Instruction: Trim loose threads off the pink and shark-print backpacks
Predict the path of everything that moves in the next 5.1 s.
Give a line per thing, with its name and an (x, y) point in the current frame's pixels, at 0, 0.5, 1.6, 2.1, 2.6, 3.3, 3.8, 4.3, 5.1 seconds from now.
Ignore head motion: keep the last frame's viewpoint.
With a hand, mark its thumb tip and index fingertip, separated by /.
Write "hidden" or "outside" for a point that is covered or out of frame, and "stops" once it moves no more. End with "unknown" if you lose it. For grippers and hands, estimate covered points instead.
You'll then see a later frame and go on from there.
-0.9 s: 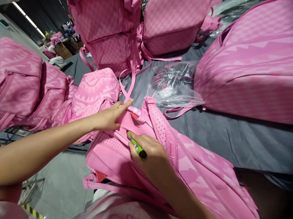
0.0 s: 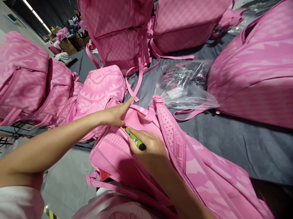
pink shark-print backpack: (167, 167) (163, 165) (166, 162) (166, 162) (162, 163) (142, 158) (146, 153) (141, 148) (135, 185)
green lighter: (135, 139) (140, 140) (138, 136) (135, 136) (137, 135) (255, 141) (211, 110) (200, 105) (175, 174)
left hand: (124, 124)/(133, 96) (125, 124)/(135, 97) (126, 121)/(137, 99) (127, 121)/(135, 99) (127, 121)/(135, 99) (127, 121)/(135, 100) (126, 121)/(135, 101) (126, 120)/(133, 103) (137, 134)/(136, 131)
right hand: (133, 139)/(129, 131) (136, 138)/(132, 130) (135, 137)/(131, 134) (133, 135)/(129, 128) (133, 133)/(128, 129) (206, 120)/(186, 112) (186, 100)/(184, 94) (166, 103)/(170, 99) (169, 145)/(139, 127)

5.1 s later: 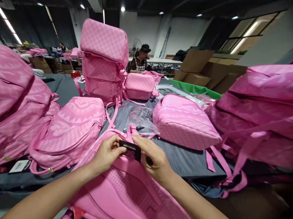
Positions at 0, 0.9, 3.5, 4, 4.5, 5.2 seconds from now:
pink shark-print backpack: (126, 186) (117, 184) (221, 114) (201, 120) stops
pink shark-print backpack: (71, 131) (71, 131) (71, 131) (76, 129) (105, 172) (111, 166)
black tag: (130, 150) (117, 157) hidden hidden hidden hidden
left hand: (126, 147)/(124, 146) (102, 157)/(96, 141) (184, 136)/(191, 125) (82, 140)/(80, 139) (39, 165)/(49, 155) (114, 212)/(123, 198)
right hand: (144, 149)/(133, 139) (122, 157)/(118, 159) unknown

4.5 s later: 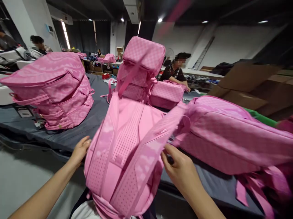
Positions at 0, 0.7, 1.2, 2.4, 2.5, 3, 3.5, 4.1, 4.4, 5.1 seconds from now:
pink shark-print backpack: (128, 155) (130, 155) (126, 152) (134, 146) (132, 147) (129, 145) (130, 145) (130, 144) (130, 145) (130, 147)
green lighter: hidden hidden hidden (178, 164) (182, 166) (178, 166) (175, 166) (173, 164) stops
left hand: (88, 133)/(91, 130) (128, 191)/(137, 184) (159, 157)/(154, 151) (158, 154)/(157, 149) (157, 147)/(158, 143) (152, 152)/(153, 150) (155, 154)/(153, 155) stops
right hand: (162, 151)/(157, 148) (167, 161)/(174, 161) (161, 160)/(167, 154) (175, 156)/(165, 154) (179, 157)/(172, 156) (172, 157)/(169, 155) (165, 156)/(163, 159) (163, 156)/(161, 158) stops

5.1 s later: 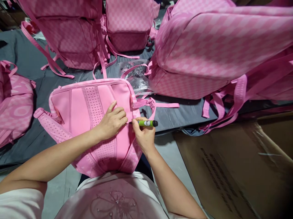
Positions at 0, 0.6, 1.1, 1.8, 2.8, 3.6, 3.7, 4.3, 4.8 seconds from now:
pink shark-print backpack: (97, 127) (93, 138) (103, 181) (121, 155) (116, 152) (119, 147) (119, 146) (120, 145) (115, 148)
green lighter: (145, 123) (140, 145) (149, 200) (126, 155) (130, 117) (131, 117) (131, 117) (141, 118) (132, 128)
left hand: (127, 120)/(124, 122) (116, 120)/(113, 122) (119, 163)/(109, 154) (110, 115)/(113, 104) (119, 123)/(125, 98) (116, 118)/(126, 98) (117, 118)/(125, 98) (119, 117)/(123, 98) (118, 115)/(122, 98)
right hand: (133, 119)/(133, 121) (129, 138)/(128, 126) (132, 168)/(114, 186) (116, 146)/(111, 143) (124, 122)/(127, 103) (128, 123)/(127, 104) (129, 122)/(127, 103) (130, 119)/(136, 103) (125, 132)/(119, 128)

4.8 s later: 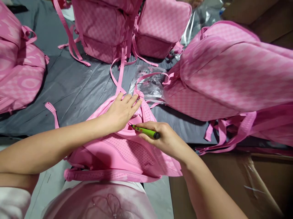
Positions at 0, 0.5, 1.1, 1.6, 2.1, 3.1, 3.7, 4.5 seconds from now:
pink shark-print backpack: (121, 146) (118, 143) (120, 142) (120, 142) (120, 140) (119, 141) (126, 147) (132, 148)
green lighter: (146, 131) (140, 131) (140, 132) (141, 133) (136, 130) (136, 130) (129, 132) (131, 131)
left hand: (132, 115)/(141, 99) (134, 113)/(141, 99) (133, 112)/(140, 99) (134, 111)/(140, 99) (134, 111)/(140, 99) (134, 111)/(140, 100) (116, 118)/(132, 94) (113, 120)/(129, 90)
right hand: (139, 134)/(133, 128) (133, 132)/(130, 127) (132, 132)/(129, 129) (133, 130)/(131, 128) (130, 128)/(128, 124) (132, 128)/(129, 126) (123, 129)/(120, 126) (125, 129)/(124, 122)

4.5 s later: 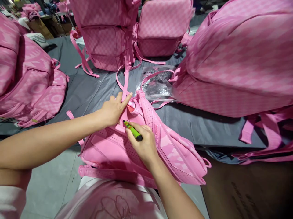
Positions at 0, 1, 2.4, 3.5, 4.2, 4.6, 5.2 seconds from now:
pink shark-print backpack: (137, 149) (142, 148) (139, 144) (140, 141) (139, 141) (139, 140) (137, 141)
green lighter: (133, 131) (133, 129) (125, 123) (126, 123) stops
left hand: (118, 122)/(130, 94) (116, 116)/(132, 96) (115, 113)/(128, 94) stops
right hand: (127, 129)/(126, 123) (127, 127)/(126, 122) (120, 123)/(117, 119) (124, 122)/(120, 119) stops

